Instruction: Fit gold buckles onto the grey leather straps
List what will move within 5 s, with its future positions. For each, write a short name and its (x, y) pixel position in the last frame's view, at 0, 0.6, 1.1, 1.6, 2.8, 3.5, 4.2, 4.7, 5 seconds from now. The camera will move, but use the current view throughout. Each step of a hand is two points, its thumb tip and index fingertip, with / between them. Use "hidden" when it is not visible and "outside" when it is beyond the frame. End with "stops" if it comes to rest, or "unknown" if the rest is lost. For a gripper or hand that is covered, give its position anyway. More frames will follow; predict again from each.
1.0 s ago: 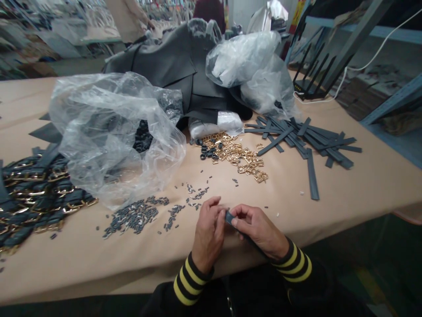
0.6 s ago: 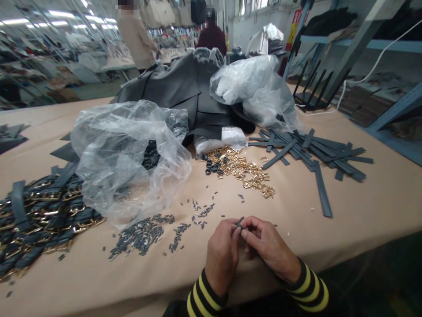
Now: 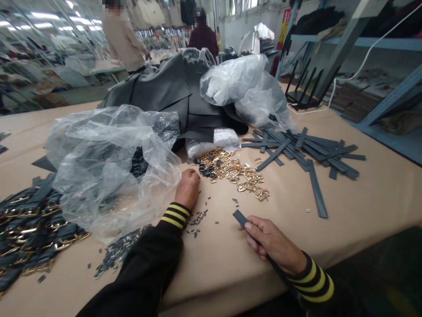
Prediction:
grey leather strap: (249, 229) (237, 236) (244, 247) (239, 238) (272, 213) (252, 229) (248, 255) (246, 255) (242, 245)
gold buckle: hidden hidden hidden hidden hidden (243, 235) (234, 236) (246, 255) (247, 254)
small dark keeper loop: hidden (225, 229) (240, 243) hidden hidden hidden hidden hidden hidden
left hand: (201, 180)/(203, 182) (223, 228)/(222, 231) (236, 240)/(237, 240) (239, 239)/(237, 241) (237, 181)/(238, 184) (244, 236)/(244, 237) (233, 234)/(232, 236) (246, 249)/(243, 256) (249, 246)/(247, 250)
right hand: (246, 224)/(240, 233) (239, 240)/(240, 252) (247, 248)/(248, 261) (242, 245)/(240, 241) (268, 212)/(266, 215) (244, 242)/(244, 249) (255, 261)/(247, 260) (256, 261)/(250, 261) (249, 250)/(252, 248)

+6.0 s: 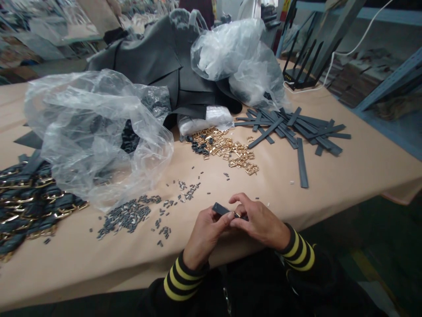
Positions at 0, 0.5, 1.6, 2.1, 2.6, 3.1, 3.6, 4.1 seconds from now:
grey leather strap: (227, 212) (224, 212) (223, 212) (222, 211) (220, 212) (220, 212) (227, 229) (229, 218)
gold buckle: (237, 214) (230, 216) (229, 214) (228, 215) (227, 215) (226, 213) (226, 216) (216, 212)
left hand: (236, 215)/(235, 220) (228, 211)/(231, 216) (226, 209)/(227, 209) (226, 209)/(226, 213) (226, 212)/(225, 213) (224, 216)/(222, 216) (226, 223)/(227, 219) (220, 211)/(214, 217)
right hand: (232, 223)/(230, 206) (234, 221)/(231, 219) (235, 211)/(233, 214) (233, 216)/(232, 215) (232, 217)/(229, 212) (229, 217)/(231, 213) (227, 224)/(231, 221) (229, 227)/(229, 227)

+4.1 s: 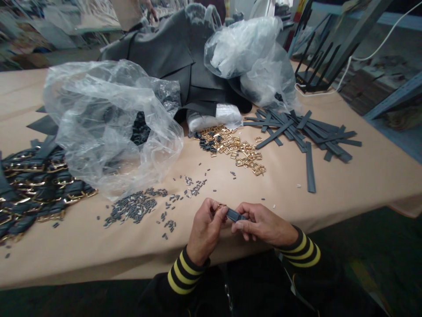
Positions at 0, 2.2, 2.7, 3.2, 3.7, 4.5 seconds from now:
grey leather strap: (235, 216) (248, 185) (246, 187) (245, 184) (256, 196) (238, 210)
gold buckle: (223, 209) (226, 200) (223, 201) (227, 202) (228, 208) (220, 207)
small dark keeper loop: hidden (240, 190) (237, 191) (238, 190) (240, 197) (242, 210)
left hand: (226, 209)/(220, 214) (235, 200)/(233, 210) (233, 201)/(231, 208) (229, 202)/(234, 203) (238, 212)/(235, 214) (235, 209)/(230, 214)
right hand: (235, 225)/(235, 224) (243, 197)/(241, 196) (240, 200)/(236, 197) (232, 207)/(231, 205) (237, 207)/(238, 209) (251, 216)/(253, 227)

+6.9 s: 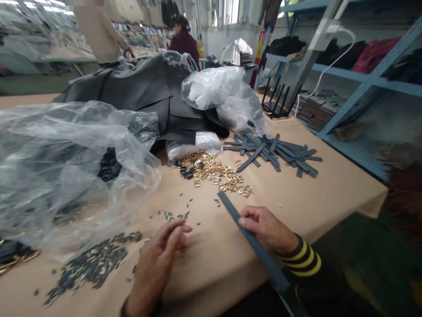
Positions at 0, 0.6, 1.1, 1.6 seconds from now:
grey leather strap: (252, 240) (236, 258) (236, 269) (240, 273)
right hand: (244, 218)/(248, 223) (222, 240)/(222, 245) (217, 247)/(215, 242) (216, 241)/(216, 236)

